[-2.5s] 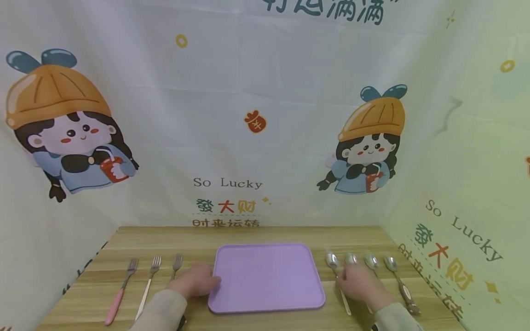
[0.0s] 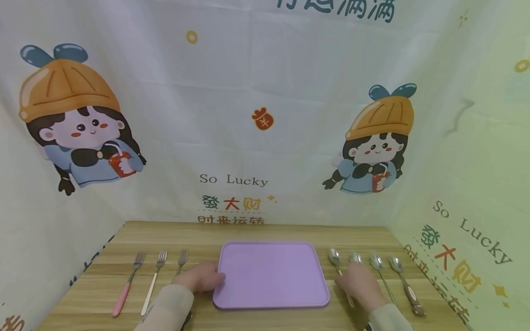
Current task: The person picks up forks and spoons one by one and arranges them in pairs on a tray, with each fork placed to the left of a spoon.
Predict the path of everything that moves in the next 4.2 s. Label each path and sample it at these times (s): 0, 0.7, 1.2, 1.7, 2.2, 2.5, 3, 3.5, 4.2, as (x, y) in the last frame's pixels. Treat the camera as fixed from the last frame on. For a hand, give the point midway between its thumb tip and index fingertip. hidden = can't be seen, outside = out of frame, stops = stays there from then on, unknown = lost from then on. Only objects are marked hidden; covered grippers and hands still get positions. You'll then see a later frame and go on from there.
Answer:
steel spoon with flat handle: (342, 277) (320, 269) (313, 273) stops
right hand: (330, 274) (310, 267) (304, 269) (304, 270) (304, 269) (306, 269) (313, 267) (329, 267) (343, 265)

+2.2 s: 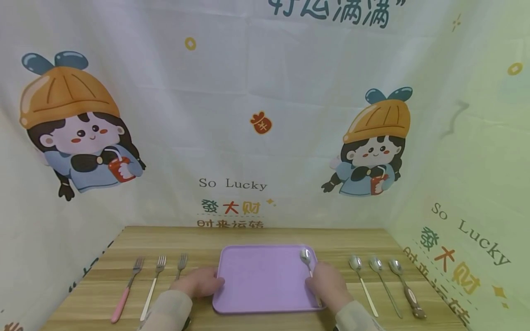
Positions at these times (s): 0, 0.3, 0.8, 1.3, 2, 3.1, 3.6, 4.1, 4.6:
right hand: (304, 273) (305, 272) (313, 270) (328, 270) (343, 268) (351, 282) stops

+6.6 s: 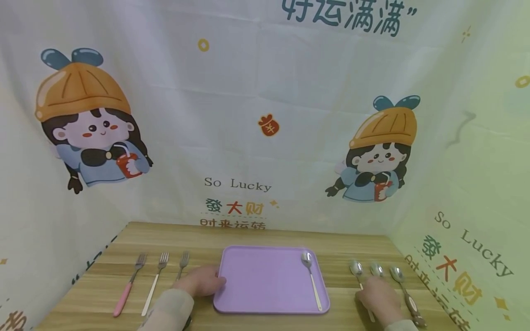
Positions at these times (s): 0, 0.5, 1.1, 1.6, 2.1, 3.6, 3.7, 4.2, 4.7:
steel spoon with flat handle: (364, 290) (362, 289) (361, 289) (358, 289) (355, 283) (305, 281) (304, 281) (301, 280) (299, 281)
right hand: (351, 288) (350, 289) (349, 288) (346, 285) (343, 280) (299, 276) (298, 277) (296, 278) (294, 279)

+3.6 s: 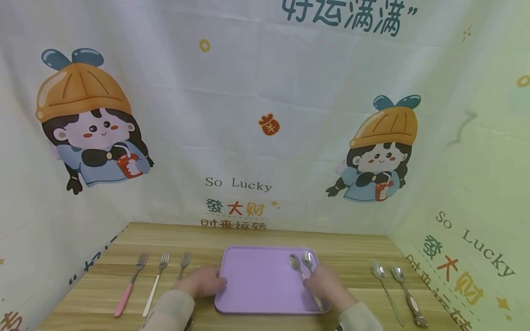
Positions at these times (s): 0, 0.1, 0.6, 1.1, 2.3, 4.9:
right hand: (300, 276) (299, 277) (297, 278) (295, 279) (300, 275) (372, 286)

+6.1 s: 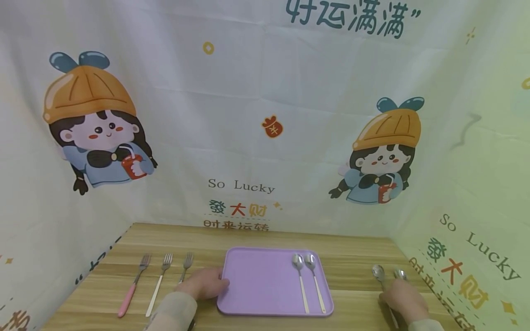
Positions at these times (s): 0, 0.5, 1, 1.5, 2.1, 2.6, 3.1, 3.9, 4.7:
steel spoon with slim darker handle: (387, 296) (384, 293) (366, 285) (342, 276) (315, 275) (296, 279) (292, 282) stops
right hand: (373, 291) (371, 287) (355, 281) (333, 274) (308, 272) (291, 275) (287, 273) (284, 279) (291, 267)

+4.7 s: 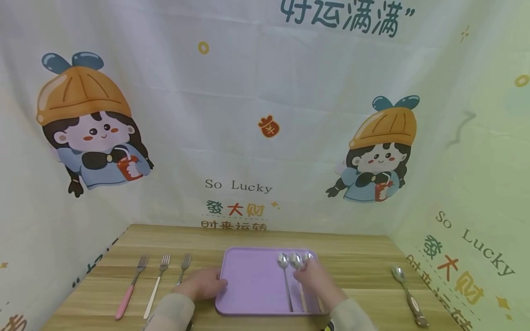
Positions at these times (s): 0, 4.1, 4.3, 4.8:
spoon with thick brown handle: (408, 296) (401, 291) (394, 289) (367, 278)
right hand: (289, 267) (384, 289) (377, 284) (355, 276)

